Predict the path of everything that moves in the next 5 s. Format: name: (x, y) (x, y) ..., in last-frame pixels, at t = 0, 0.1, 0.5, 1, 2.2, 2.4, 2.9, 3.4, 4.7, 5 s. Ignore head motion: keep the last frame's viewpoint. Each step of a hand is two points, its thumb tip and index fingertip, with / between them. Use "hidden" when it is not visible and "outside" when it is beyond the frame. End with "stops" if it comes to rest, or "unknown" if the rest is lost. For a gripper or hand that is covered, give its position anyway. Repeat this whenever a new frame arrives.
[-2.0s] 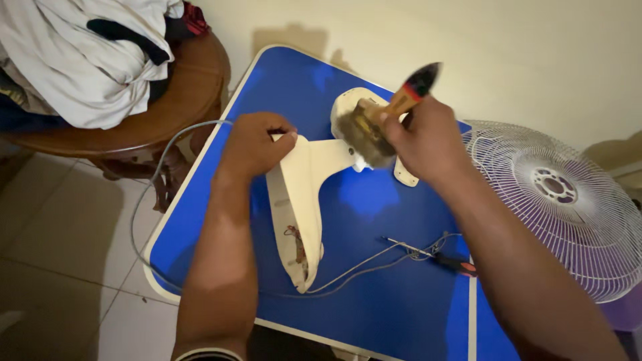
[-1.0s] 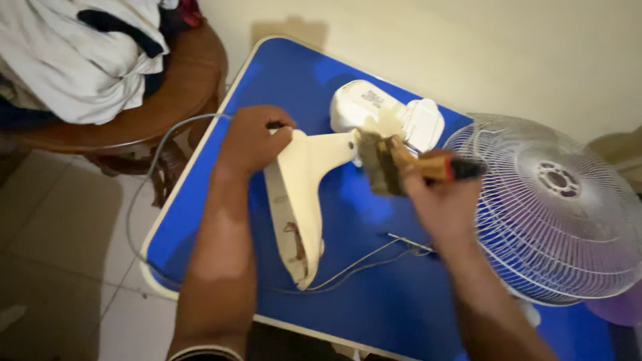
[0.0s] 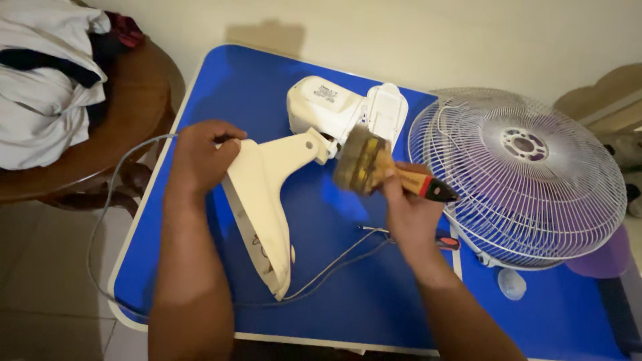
wide paintbrush with wooden red-and-black handle: (386, 170) (388, 161) (390, 153) (391, 151) (426, 118) (431, 131) (410, 175) (402, 163) (324, 99) (291, 98)
right hand: (389, 177)/(395, 169) (391, 174)/(401, 164) (388, 160)/(400, 151) (395, 146)/(399, 142) (432, 112)/(433, 106) (439, 126)/(440, 121) (430, 169)/(432, 171) (416, 155)/(417, 153) (326, 103)/(323, 90) (297, 101)/(293, 87)

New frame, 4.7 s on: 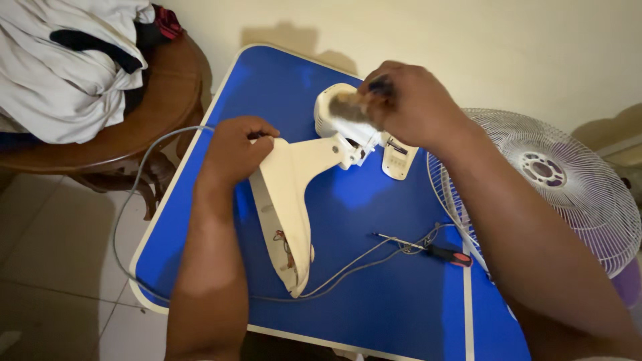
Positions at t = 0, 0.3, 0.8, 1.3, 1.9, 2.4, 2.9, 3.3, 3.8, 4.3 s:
wide paintbrush with wooden red-and-black handle: (365, 103) (334, 99) (308, 116) (333, 93) (396, 74) (418, 73) (430, 70) (437, 93) (437, 126) (468, 166)
cream fan body with motor head and cord: (302, 166) (301, 166) (302, 168) (298, 167) (304, 164) (305, 166) (309, 168) (320, 166) stops
left hand: (268, 141)/(274, 132) (267, 142)/(273, 134) (268, 142)/(274, 134) (266, 142)/(274, 134) (269, 139)/(276, 131) (267, 145)/(275, 137) (275, 149)/(279, 132) (339, 173)/(350, 121) (325, 157)/(344, 123) (332, 172)/(350, 120)
right hand: (368, 106)/(366, 94) (340, 102)/(337, 89) (322, 121)/(306, 120) (349, 96)/(343, 82) (403, 77)/(400, 62) (423, 73)/(419, 60) (439, 81)/(435, 68) (448, 97)/(447, 84) (449, 134)/(452, 123) (477, 170)/(479, 159)

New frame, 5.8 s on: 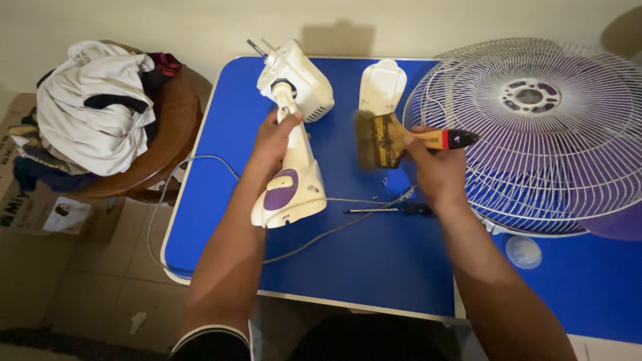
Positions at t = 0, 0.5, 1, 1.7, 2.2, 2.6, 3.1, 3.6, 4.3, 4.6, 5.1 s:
wide paintbrush with wooden red-and-black handle: (403, 139) (404, 149) (402, 150) (408, 152) (408, 142) (350, 139) (282, 132) (276, 148) (326, 132) (340, 126) (347, 135)
cream fan body with motor head and cord: (296, 143) (301, 151) (307, 154) (306, 154) (304, 154) (305, 150) (298, 138) (297, 139) (302, 145) stops
left hand: (300, 116)/(299, 114) (291, 120)/(297, 122) (293, 129)/(309, 131) (291, 131)/(305, 132) (287, 131)/(297, 134) (284, 136)/(297, 133) (285, 138)/(299, 139) (289, 138)/(303, 137) (283, 136)/(298, 131) stops
right hand: (411, 138)/(414, 132) (411, 146)/(412, 140) (410, 148)/(409, 143) (415, 149)/(417, 144) (416, 137)/(418, 131) (361, 113)/(361, 115) (269, 111)/(280, 118) (259, 120)/(269, 133) (327, 101)/(328, 107) (342, 99)/(343, 105) (348, 108)/(350, 112)

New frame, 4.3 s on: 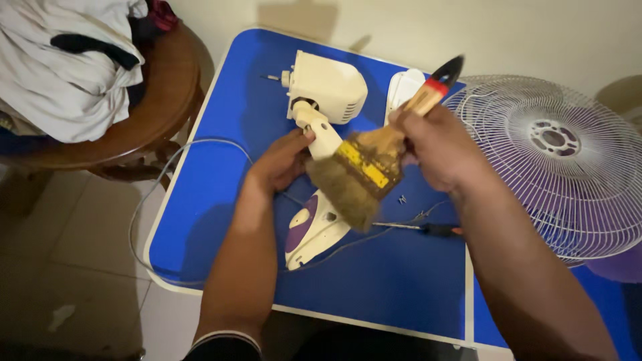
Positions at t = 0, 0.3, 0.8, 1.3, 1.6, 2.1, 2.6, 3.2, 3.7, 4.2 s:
wide paintbrush with wooden red-and-black handle: (386, 147) (397, 142) (396, 151) (412, 134) (421, 148) (420, 153) (411, 169) (420, 166) (423, 166) (407, 177)
right hand: (401, 115)/(393, 119) (411, 115)/(405, 120) (409, 124)/(403, 128) (416, 120)/(415, 121) (417, 141)/(423, 133) (431, 158)/(436, 144) (429, 173)/(434, 158) (438, 162)/(439, 160) (444, 166)/(444, 164) (431, 176)/(435, 167)

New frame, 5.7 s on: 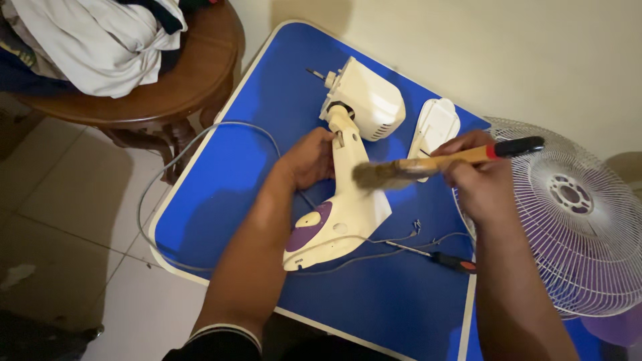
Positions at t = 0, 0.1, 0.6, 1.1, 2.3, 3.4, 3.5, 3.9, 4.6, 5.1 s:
wide paintbrush with wooden red-and-black handle: (433, 164) (441, 156) (416, 169) (418, 163) (378, 119) (418, 134) (411, 122) (397, 123) (366, 115) (362, 115)
left hand: (333, 134)/(357, 144) (333, 134)/(357, 144) (331, 137)/(355, 144) (329, 140)/(352, 146) (322, 119)/(359, 141) (319, 118)/(356, 138) (320, 118)/(357, 138) (322, 118)/(358, 140) stops
right hand: (449, 164)/(450, 152) (450, 158)/(456, 147) (434, 172)/(435, 160) (426, 163)/(429, 156) (366, 121)/(389, 114) (429, 132)/(432, 126) (423, 130)/(427, 121) (411, 130)/(416, 122) (373, 122)/(381, 113) (367, 119)/(381, 107)

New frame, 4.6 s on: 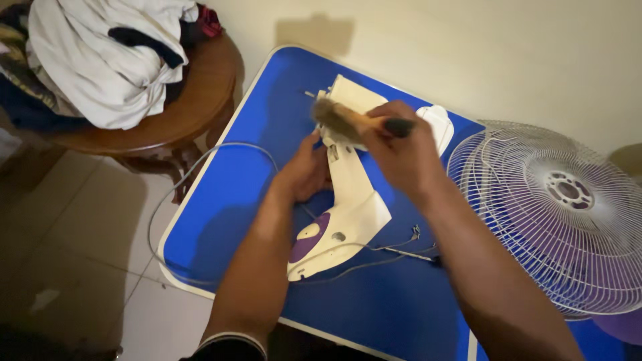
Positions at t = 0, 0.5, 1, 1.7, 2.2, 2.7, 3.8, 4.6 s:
wide paintbrush with wooden red-and-black handle: (356, 122) (352, 122) (399, 148) (415, 159) (417, 158) (397, 104) (448, 98) (529, 109)
left hand: (321, 129)/(355, 146) (322, 129)/(355, 148) (322, 129)/(353, 150) (326, 130)/(354, 145) (326, 132)/(352, 146) (336, 139)/(338, 135) (335, 138)/(330, 121) (345, 146)/(332, 109)
right hand: (363, 128)/(370, 120) (357, 126)/(370, 114) (406, 157)/(415, 145) (427, 168)/(436, 159) (425, 168)/(434, 158) (402, 112)/(409, 106) (456, 91)/(460, 91) (550, 107)/(558, 101)

